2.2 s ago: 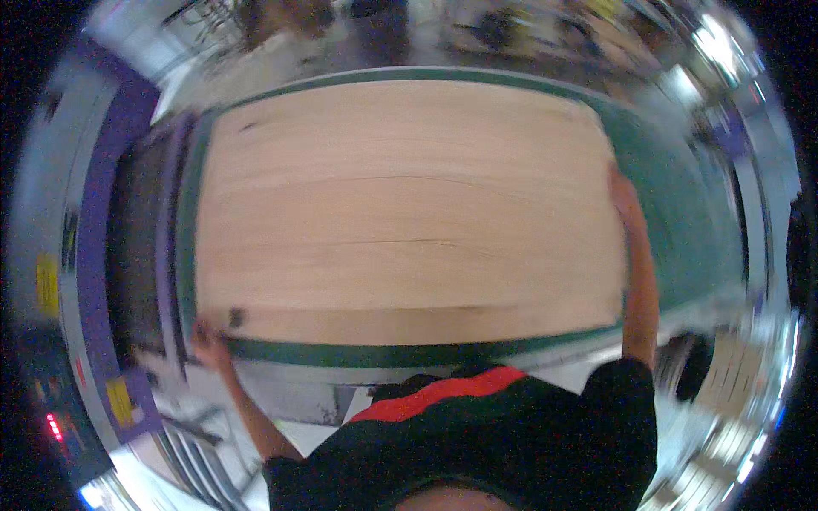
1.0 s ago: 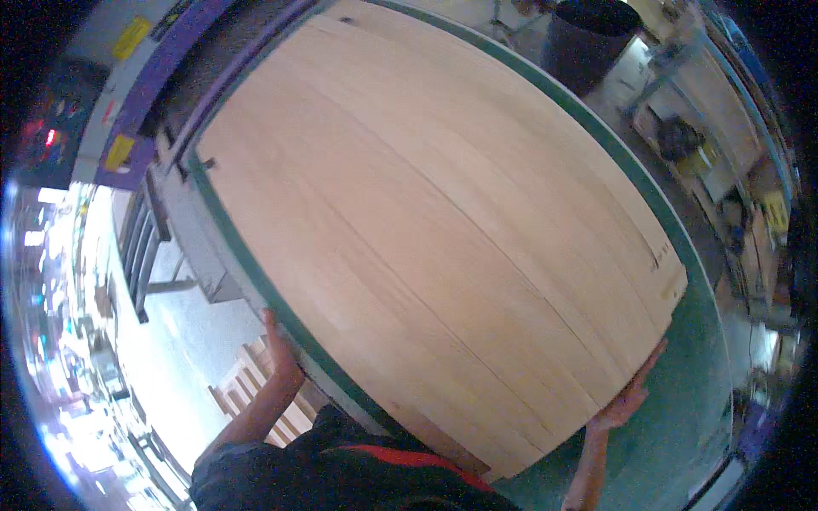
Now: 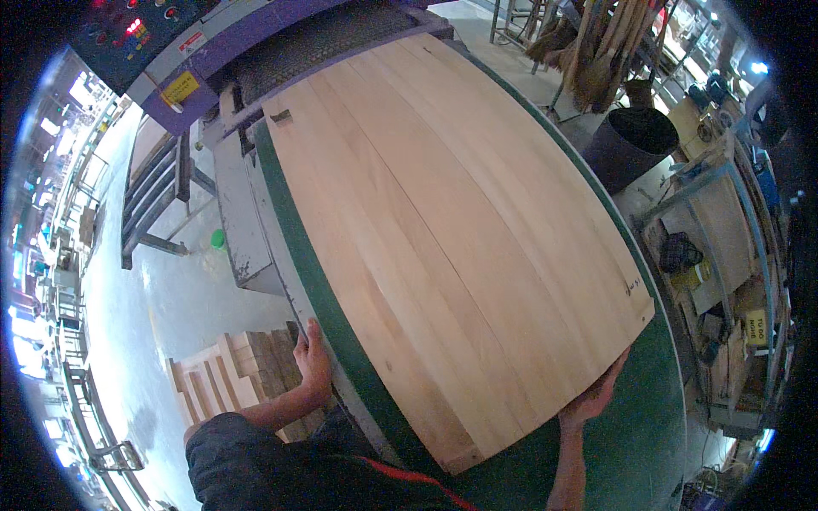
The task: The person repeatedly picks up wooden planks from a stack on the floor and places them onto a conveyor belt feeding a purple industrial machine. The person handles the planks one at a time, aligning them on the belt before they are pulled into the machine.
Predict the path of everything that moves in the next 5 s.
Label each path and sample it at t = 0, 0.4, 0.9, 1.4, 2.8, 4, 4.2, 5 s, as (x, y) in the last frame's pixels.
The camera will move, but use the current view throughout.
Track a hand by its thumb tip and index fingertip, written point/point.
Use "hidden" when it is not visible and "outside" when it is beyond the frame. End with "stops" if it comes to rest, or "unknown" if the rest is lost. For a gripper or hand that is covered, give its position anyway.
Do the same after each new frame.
row of side-by-side wooden planks: (454, 224) (444, 193) (400, 172) (413, 160) (383, 114) (361, 96) (358, 91) (354, 75)
plywood carrier board with end strip: (441, 234) (433, 202) (391, 184) (401, 178) (376, 134) (357, 115) (355, 111) (350, 93)
right hand: (611, 378)/(626, 344) (594, 332)/(612, 306) (569, 295)/(588, 265) (544, 259)/(566, 239) (477, 196)/(508, 201) (409, 172)/(447, 179) (404, 164)/(442, 172) (389, 136)/(424, 143)

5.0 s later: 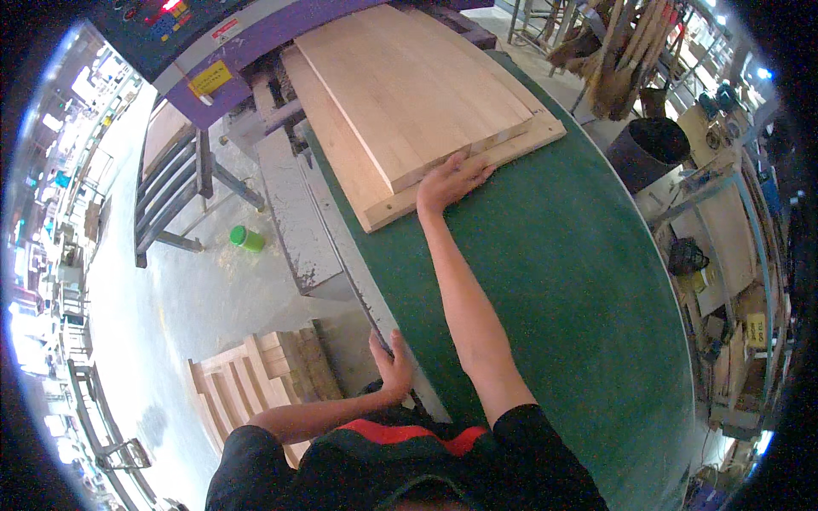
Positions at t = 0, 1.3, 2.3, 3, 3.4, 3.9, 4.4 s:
row of side-by-side wooden planks: (404, 82) (392, 64) (386, 51) (379, 44) (379, 44) (379, 44) hidden
plywood carrier board with end strip: (399, 100) (395, 80) (389, 66) (381, 57) (381, 57) (381, 57) hidden
left hand: (394, 335)/(380, 328) (421, 340)/(390, 330) (432, 342)/(399, 332) (361, 346)/(361, 343) (273, 377)/(277, 380) (273, 368)/(280, 372) (222, 326)/(231, 332)
right hand: (461, 153)/(487, 161) (442, 116)/(471, 125) (423, 91)/(450, 102) (333, 122)/(338, 120) (204, 269)/(210, 266) (241, 251)/(246, 246) (172, 192)/(174, 189)

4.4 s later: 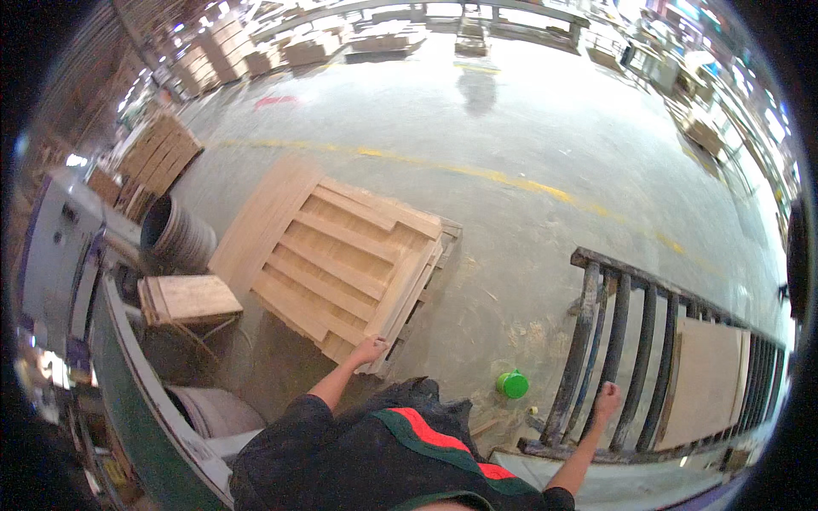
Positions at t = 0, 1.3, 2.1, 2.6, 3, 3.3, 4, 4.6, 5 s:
plywood carrier board with two cross strips: (707, 381) (704, 361) (639, 349) (647, 353) (618, 350) (568, 332) (524, 333) (508, 317) (506, 314)
left hand: (386, 346)/(383, 343) (489, 230)/(480, 229) (466, 204)/(458, 204) (556, 189)/(553, 189) (571, 217)/(569, 217) (565, 232)/(567, 235) (648, 353)/(648, 362) (595, 424)/(595, 431) (593, 428)/(593, 435)
right hand: (607, 383)/(610, 384) (655, 349)/(662, 363) (554, 323)/(551, 343) (566, 317)/(563, 336) (515, 311)/(510, 318) (454, 278)/(449, 285) (433, 239)/(429, 244) (454, 226)/(444, 226) (456, 224)/(451, 222)

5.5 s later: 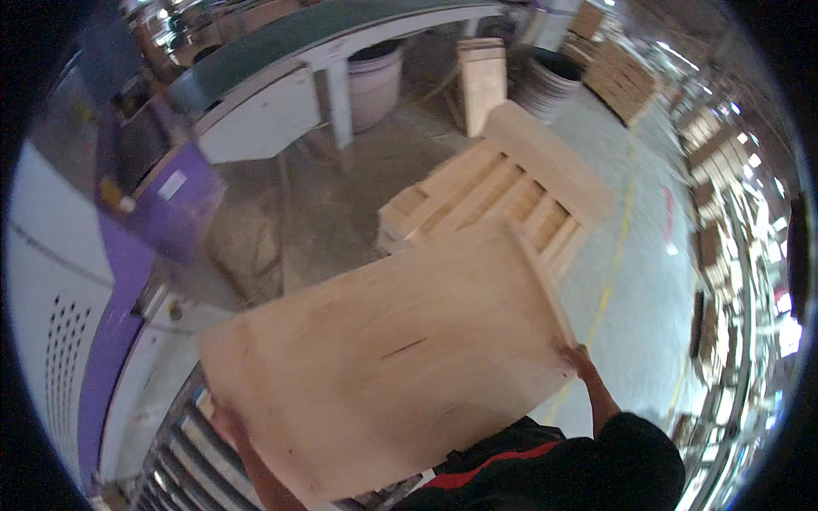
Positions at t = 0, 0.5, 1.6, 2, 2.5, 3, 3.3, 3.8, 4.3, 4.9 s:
plywood carrier board with two cross strips: (390, 358) (433, 259) (314, 47) (307, 31) (305, 31) (287, 26) (284, 50) (281, 28) (290, 23) (281, 49)
left hand: (226, 400)/(217, 399) (234, 215)/(232, 228) (173, 91)/(172, 93) (178, 98)/(176, 101) (189, 113)/(188, 118) (222, 87)/(212, 94) (230, 76)/(215, 76) (229, 75)/(214, 77) (235, 73)/(222, 73) (302, 66)/(299, 70)
right hand: (561, 348)/(560, 350) (586, 359)/(586, 361) (477, 89)/(484, 96) (424, 28)/(431, 36) (403, 8)/(408, 11) (376, 7)/(380, 8) outside (362, 12)/(375, 14) (362, 10)/(373, 12) (357, 11)/(362, 6)

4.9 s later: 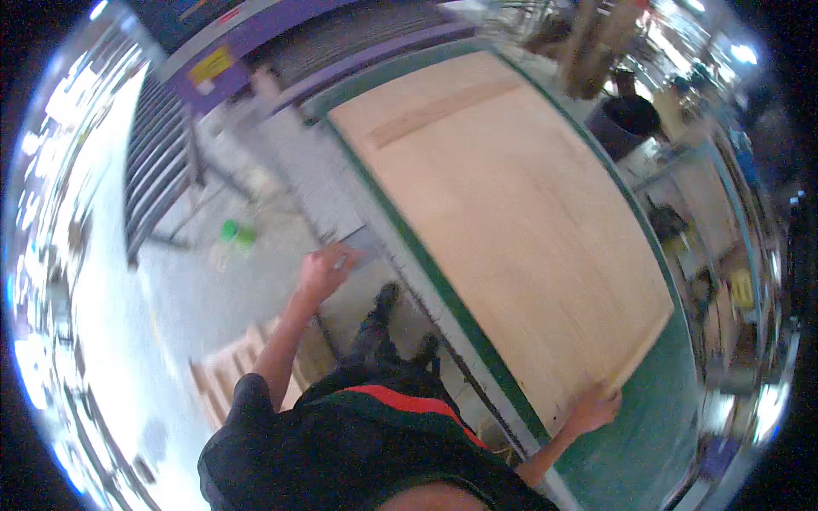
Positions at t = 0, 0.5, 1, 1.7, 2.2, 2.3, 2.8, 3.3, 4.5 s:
plywood carrier board with two cross strips: (511, 217) (526, 193) stops
bundle of long wooden planks: hidden (271, 498) (276, 503) (278, 508) outside outside outside (271, 503) (264, 499)
left hand: (352, 254)/(352, 248) (318, 414)/(315, 409) (325, 484)/(312, 495) (320, 473)/(312, 491) (317, 474)/(310, 492) (317, 474)/(309, 492) (320, 470)/(312, 489) (307, 465)/(296, 484) (316, 476)/(304, 488)
right hand: (606, 383)/(620, 393) (375, 350)/(374, 346) (373, 434)/(376, 432) (366, 457)/(379, 456) (348, 469)/(353, 476) (344, 472)/(350, 479) (349, 480)/(353, 480) (346, 464)/(351, 465) (355, 473)/(344, 451)

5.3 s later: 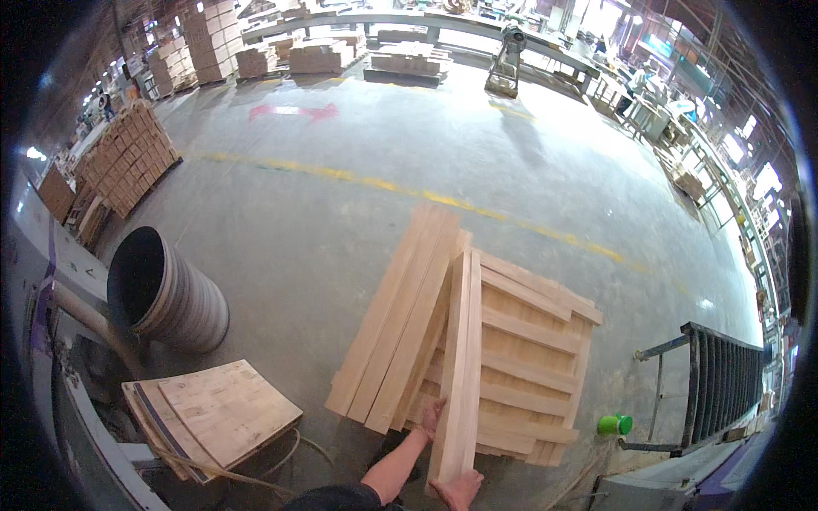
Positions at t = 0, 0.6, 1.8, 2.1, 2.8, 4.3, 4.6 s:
bundle of long wooden planks: (461, 364) (469, 384) (480, 389) (482, 390) (609, 437) hidden hidden
left hand: (443, 398)/(461, 403) (452, 420)/(470, 425) (452, 393)/(473, 395) (455, 370)/(473, 369) outside/(610, 496) outside unknown
right hand: (434, 482)/(473, 473) (438, 495)/(480, 484) (455, 493)/(504, 473) (449, 501)/(499, 479) outside unknown

